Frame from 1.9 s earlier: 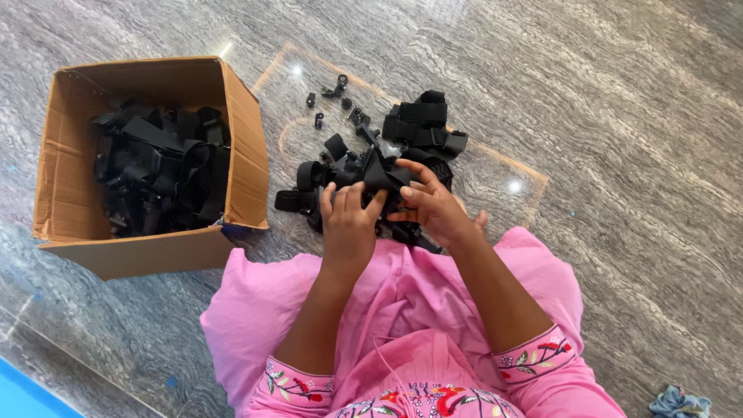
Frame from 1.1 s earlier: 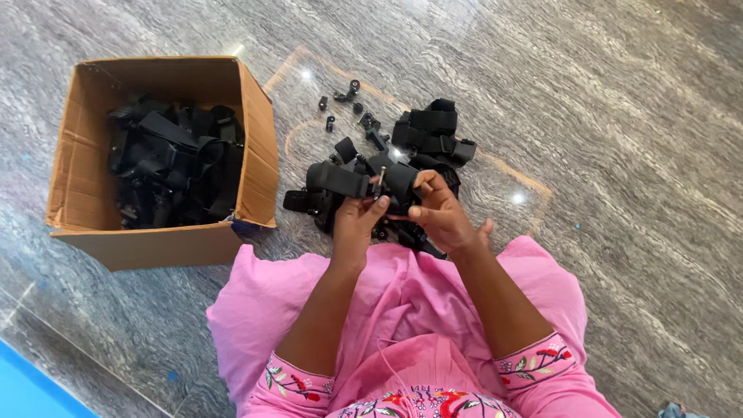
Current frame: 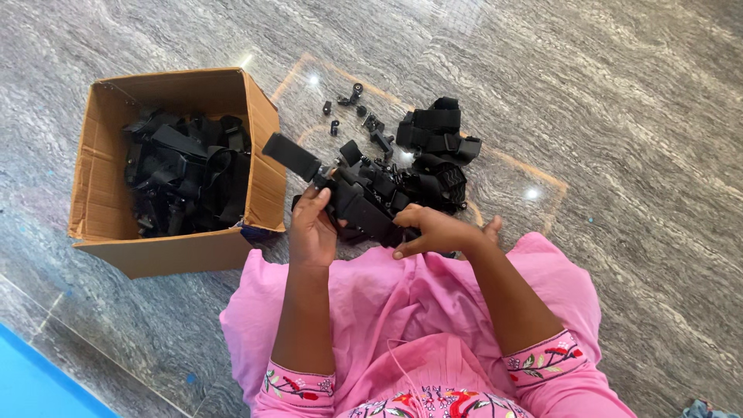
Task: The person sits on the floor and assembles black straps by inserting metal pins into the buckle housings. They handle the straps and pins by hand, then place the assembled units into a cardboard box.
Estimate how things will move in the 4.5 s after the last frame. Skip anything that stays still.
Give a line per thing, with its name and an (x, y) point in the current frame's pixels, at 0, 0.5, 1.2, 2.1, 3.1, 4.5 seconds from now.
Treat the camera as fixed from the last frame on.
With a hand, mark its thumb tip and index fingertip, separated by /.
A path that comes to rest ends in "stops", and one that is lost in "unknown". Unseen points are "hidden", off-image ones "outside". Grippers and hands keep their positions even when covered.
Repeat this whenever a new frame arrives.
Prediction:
black head strap with mount plate: (365, 216) (347, 211) (400, 257) (400, 249) (406, 228) (398, 231)
black phone holder clamp: (291, 157) (256, 170) (416, 197) (419, 191) (420, 196) (416, 211)
left hand: (324, 193)/(331, 174) (303, 199)/(299, 182) (402, 239)/(408, 228) (393, 211)/(406, 205) (406, 218)/(392, 200) (398, 213)/(389, 210)
right hand: (398, 258)/(393, 226) (405, 245)/(390, 220) (416, 197)/(406, 172) (410, 183)/(410, 171) (440, 196)/(433, 181) (421, 182)/(410, 202)

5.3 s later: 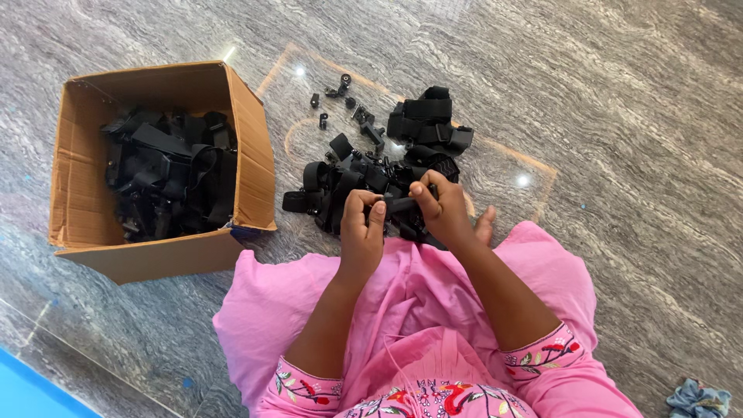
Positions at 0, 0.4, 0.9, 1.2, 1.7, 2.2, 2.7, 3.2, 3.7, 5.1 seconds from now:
black head strap with mount plate: (392, 224) (387, 223) (378, 250) (382, 242) (383, 226) (378, 241) (382, 222) (372, 242) (369, 231) (369, 243)
left hand: (380, 202)/(377, 202) (376, 199)/(374, 202) (374, 196)/(382, 208) (380, 199)/(380, 206) (373, 198)/(372, 204) (376, 200)/(378, 210) (399, 215)/(389, 200) (372, 206)/(376, 197) (383, 212)/(379, 200) (373, 208)/(376, 202)
right hand: (412, 183)/(420, 194) (424, 178)/(407, 177) (392, 218)/(411, 186) (403, 189)/(419, 187) (398, 197)/(412, 163) (398, 202)/(417, 194) (426, 169)/(426, 204) (397, 215)/(404, 176) (410, 211)/(424, 187) (411, 217)/(419, 192)

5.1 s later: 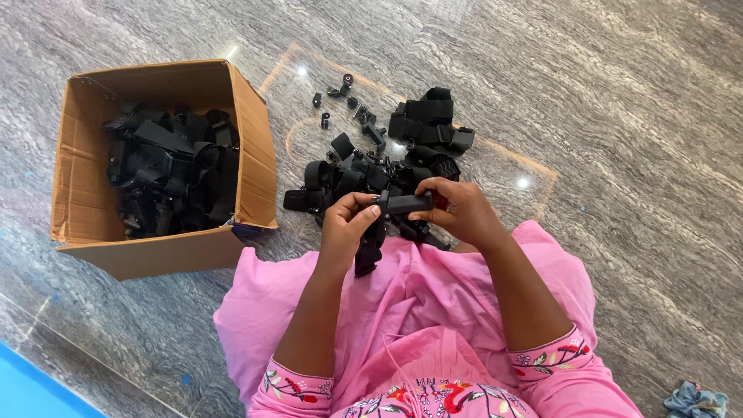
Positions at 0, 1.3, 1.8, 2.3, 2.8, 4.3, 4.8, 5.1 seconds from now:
black head strap with mount plate: (370, 244) (380, 243) (382, 242) (390, 241) (396, 232) (376, 234) (374, 233) (381, 226)
black phone holder clamp: (409, 204) (411, 197) (405, 189) (412, 175) (415, 166) (387, 168) (380, 163) (396, 166)
left hand: (375, 209)/(378, 204) (385, 210)/(386, 200) (380, 206)/(385, 201) (372, 195)/(398, 200) (390, 210)/(392, 193) (368, 202)/(369, 186) (361, 198)/(355, 182) (364, 201)/(359, 185)
right hand: (413, 218)/(421, 194) (415, 188)/(429, 188) (418, 178)/(421, 191) (403, 198)/(397, 192) (410, 187)/(405, 177) (390, 210)/(402, 214) (392, 209)/(392, 199) (395, 200)/(397, 204)

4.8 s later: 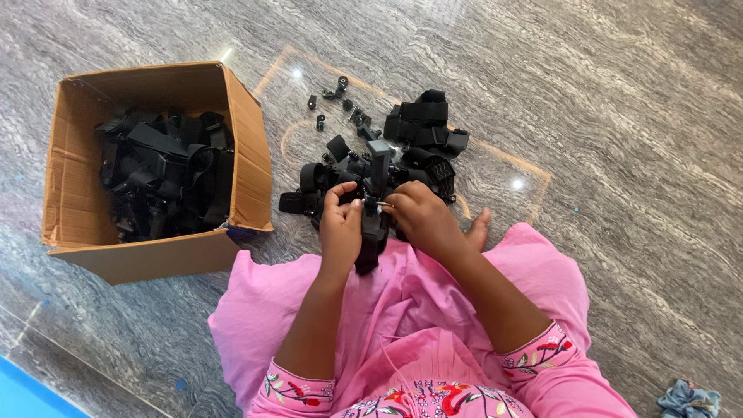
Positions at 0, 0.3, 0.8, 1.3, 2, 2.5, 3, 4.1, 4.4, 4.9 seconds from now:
black phone holder clamp: (378, 166) (394, 169) (386, 164) stops
right hand: (390, 212)/(390, 202) (393, 203)/(395, 207) (392, 203)/(392, 207) (397, 199)/(397, 198) (392, 208)/(399, 201) (395, 212)/(402, 201) (393, 197)/(391, 199) (394, 200)/(395, 206) (394, 210)/(397, 199) (395, 197)/(391, 206)

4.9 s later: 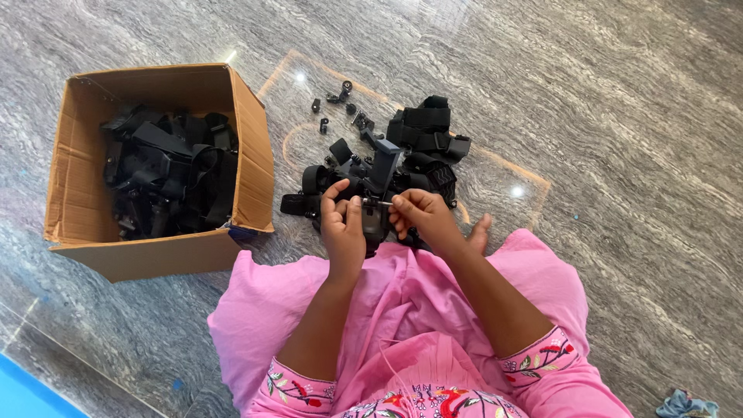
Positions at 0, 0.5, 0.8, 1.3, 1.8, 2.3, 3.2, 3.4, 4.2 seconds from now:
right hand: (396, 199)/(392, 208) (396, 199)/(392, 206) (390, 213)/(400, 207) (390, 215)/(405, 210) (396, 216)/(408, 205) (390, 211)/(400, 203) (392, 203)/(387, 207) (390, 212)/(396, 208) (391, 210)/(390, 215)

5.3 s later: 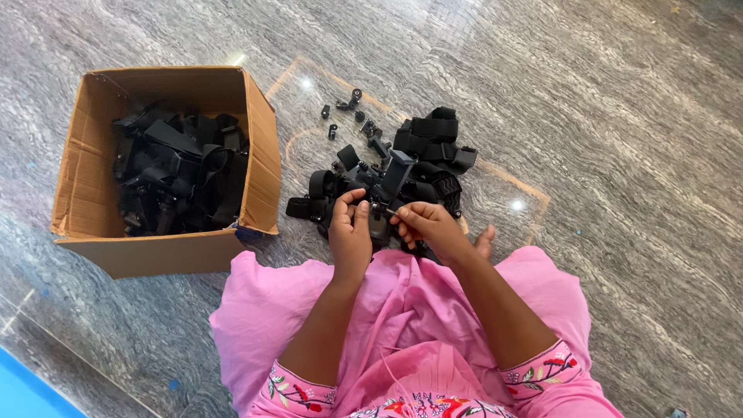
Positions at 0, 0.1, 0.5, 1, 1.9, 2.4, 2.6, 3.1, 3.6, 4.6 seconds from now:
black head strap with mount plate: (378, 228) (379, 227) (376, 227) (390, 228) (407, 238) (399, 239) (400, 247) (406, 247) (406, 243) (410, 243)
black phone holder clamp: (397, 173) (398, 174) (393, 173) (414, 180) (439, 193) (458, 178) (456, 183) (438, 195) (439, 192) (430, 199)
metal screw pin: (391, 211) (391, 212) (395, 209) (428, 189) hidden hidden hidden hidden hidden hidden
left hand: (365, 201)/(364, 192) (364, 202)/(362, 193) (362, 201)/(361, 192) (380, 206)/(375, 196) (403, 222)/(405, 211) (385, 217)/(382, 205) (397, 221)/(395, 208) (400, 221)/(397, 209) (403, 216)/(397, 211) (408, 228)/(398, 213)
right hand: (403, 210)/(396, 222) (398, 213)/(395, 221) (408, 218)/(408, 213) (427, 191)/(423, 191) (425, 192)/(430, 206) (445, 177)/(438, 193) (441, 186)/(434, 192) (424, 199)/(421, 198) (422, 193)/(424, 202) (415, 205)/(412, 210)

